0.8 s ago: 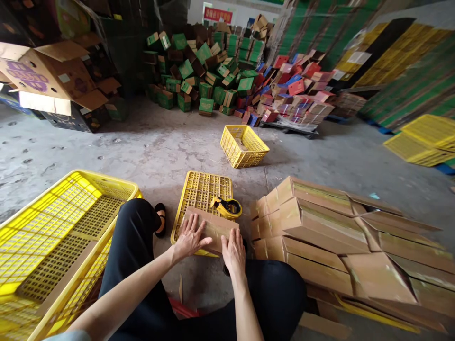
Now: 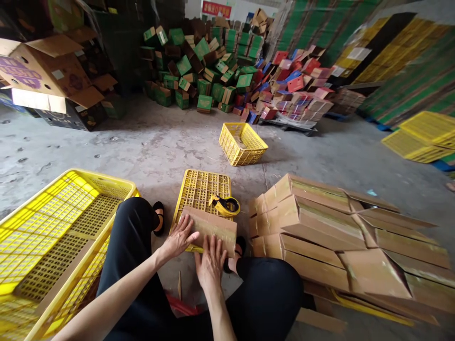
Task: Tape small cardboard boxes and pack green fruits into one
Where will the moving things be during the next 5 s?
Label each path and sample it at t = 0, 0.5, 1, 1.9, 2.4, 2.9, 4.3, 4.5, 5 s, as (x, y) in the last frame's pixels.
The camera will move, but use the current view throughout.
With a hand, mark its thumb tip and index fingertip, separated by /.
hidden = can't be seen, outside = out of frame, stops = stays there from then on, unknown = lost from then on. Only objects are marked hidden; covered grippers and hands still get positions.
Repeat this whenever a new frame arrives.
left hand: (195, 234)/(194, 221) (194, 232)/(196, 222) (206, 238)/(203, 224) (213, 233)/(217, 224) (196, 231)/(196, 217) (209, 250)/(211, 234) (208, 228)/(206, 214) (214, 233)/(214, 218) (197, 223)/(193, 210)
right hand: (200, 252)/(205, 236) (200, 245)/(202, 231) (210, 245)/(216, 233) (196, 237)/(201, 221) (217, 243)/(223, 231) (200, 252)/(203, 236) (206, 232)/(213, 219) (200, 232)/(203, 218) (220, 239)/(229, 230)

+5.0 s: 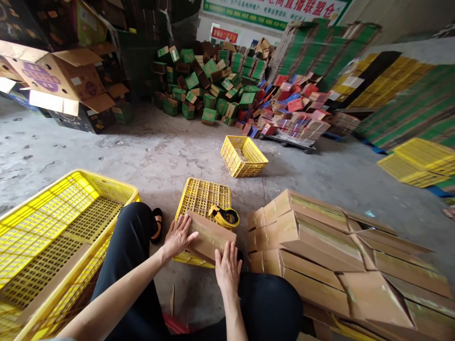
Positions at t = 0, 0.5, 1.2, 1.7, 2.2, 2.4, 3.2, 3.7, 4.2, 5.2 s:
left hand: (196, 233)/(193, 219) (207, 255)/(206, 239) (205, 255)/(203, 237) (199, 237)/(199, 225) (198, 227)/(197, 215) (208, 236)/(204, 222) (196, 241)/(194, 226) (203, 251)/(203, 234) (186, 232)/(189, 224) (201, 255)/(203, 226)
right hand: (218, 251)/(228, 242) (193, 254)/(196, 238) (198, 256)/(201, 240) (209, 249)/(214, 236) (221, 242)/(231, 236) (214, 243)/(222, 234) (212, 256)/(219, 244) (202, 254)/(204, 239) (225, 249)/(234, 244) (207, 255)/(217, 234)

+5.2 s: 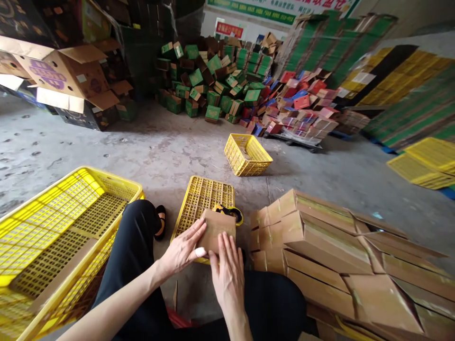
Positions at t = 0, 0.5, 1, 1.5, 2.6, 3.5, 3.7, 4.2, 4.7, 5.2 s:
left hand: (205, 255)/(208, 225) (218, 246)/(219, 222) (218, 244)/(214, 215) (216, 255)/(216, 224) (201, 265)/(205, 234) (200, 258)/(205, 232) (208, 255)/(212, 227) (219, 259)/(216, 226) (224, 281)/(229, 243) (221, 264)/(222, 232)
right hand: (211, 254)/(222, 234) (227, 239)/(230, 224) (225, 239)/(235, 225) (213, 248)/(220, 229) (209, 236)/(205, 221) (206, 241)/(205, 222) (207, 254)/(208, 233) (219, 262)/(227, 242) (231, 242)/(231, 227) (233, 240)/(237, 227)

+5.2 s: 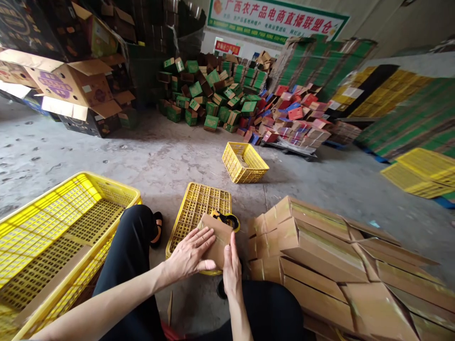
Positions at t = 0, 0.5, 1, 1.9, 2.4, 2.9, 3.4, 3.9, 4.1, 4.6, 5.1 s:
left hand: (215, 269)/(216, 236) (218, 251)/(213, 222) (225, 276)/(225, 238) (210, 253)/(209, 221) (210, 243)/(209, 215) (194, 259)/(198, 231) (199, 252)/(203, 224) (203, 243)/(206, 222) (207, 250)/(207, 223) (219, 279)/(220, 240) (228, 276)/(226, 240)
right hand: (227, 245)/(232, 232) (225, 255)/(230, 241) (227, 248)/(232, 236) (212, 252)/(218, 235) (211, 254)/(214, 236) (198, 245)/(203, 229) (197, 244)/(198, 225) (199, 260)/(195, 244) (218, 260)/(222, 243) (221, 243)/(226, 229) unknown

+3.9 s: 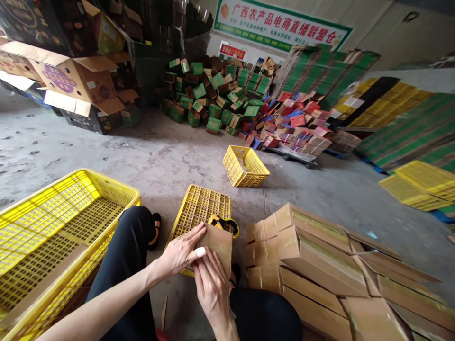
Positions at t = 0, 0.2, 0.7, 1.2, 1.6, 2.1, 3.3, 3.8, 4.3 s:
small taped brown cardboard box: (215, 249) (215, 250) (213, 251) (209, 250) (206, 249) (208, 249) (211, 241) (216, 240) (213, 237)
left hand: (204, 250)/(207, 227) (208, 257)/(208, 229) (219, 288)/(221, 247) (228, 286)/(227, 248) (231, 288)/(233, 258) (205, 281)/(212, 250) (203, 254)/(204, 229) (217, 252)/(219, 227) (214, 256)/(216, 228)
right hand: (199, 267)/(195, 250) (218, 268)/(223, 250) (222, 250)/(227, 235) unknown

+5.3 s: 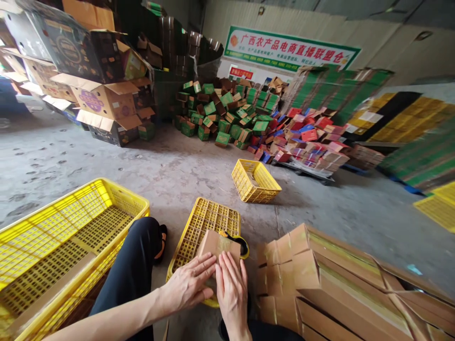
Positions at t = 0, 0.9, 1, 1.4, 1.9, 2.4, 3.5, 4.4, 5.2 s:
left hand: (211, 293)/(220, 265) (215, 294)/(219, 259) (212, 302)/(217, 264) (209, 301)/(216, 262) (216, 262)/(218, 237) (221, 267)/(220, 241) (207, 298)/(216, 271) (206, 299)/(215, 268) (220, 288)/(221, 250)
right hand: (219, 272)/(218, 255) (218, 282)/(218, 261) (219, 271)/(218, 252) (215, 242)/(217, 230) (217, 252)/(214, 237) (219, 291)/(219, 269) (212, 293)/(215, 273) (212, 257)/(214, 238) (218, 295)/(222, 272)

